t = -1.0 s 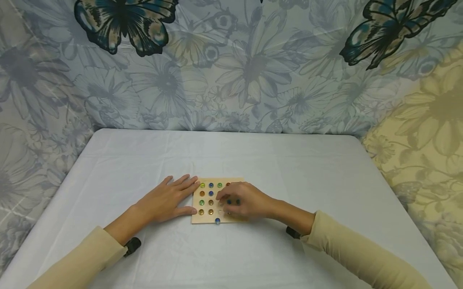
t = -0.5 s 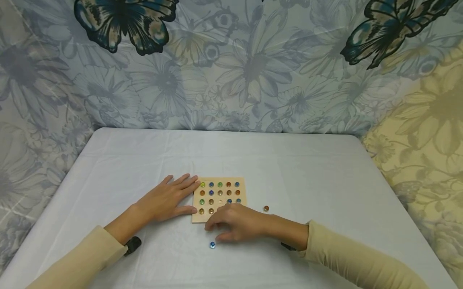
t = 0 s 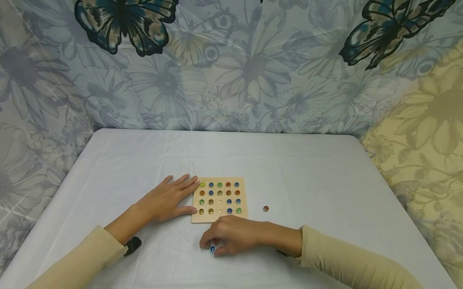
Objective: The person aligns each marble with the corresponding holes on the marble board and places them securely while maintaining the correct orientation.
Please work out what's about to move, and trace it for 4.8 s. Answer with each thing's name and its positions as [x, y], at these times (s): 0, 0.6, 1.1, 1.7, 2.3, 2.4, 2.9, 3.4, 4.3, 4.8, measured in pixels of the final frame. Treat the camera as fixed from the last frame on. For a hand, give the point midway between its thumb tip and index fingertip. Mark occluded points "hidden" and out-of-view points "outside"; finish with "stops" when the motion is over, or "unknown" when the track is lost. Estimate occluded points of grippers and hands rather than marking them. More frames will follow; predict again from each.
blue glass marble: [213, 250] [213, 233] [218, 214] [220, 209] stops
amber glass marble: [265, 209] [265, 209] hidden hidden hidden hidden hidden [266, 208] [251, 196] [233, 198]
right hand: [214, 253] [216, 236] [220, 215] [222, 211] [235, 200] [241, 198] [264, 203] [270, 209] [255, 198] [238, 199]

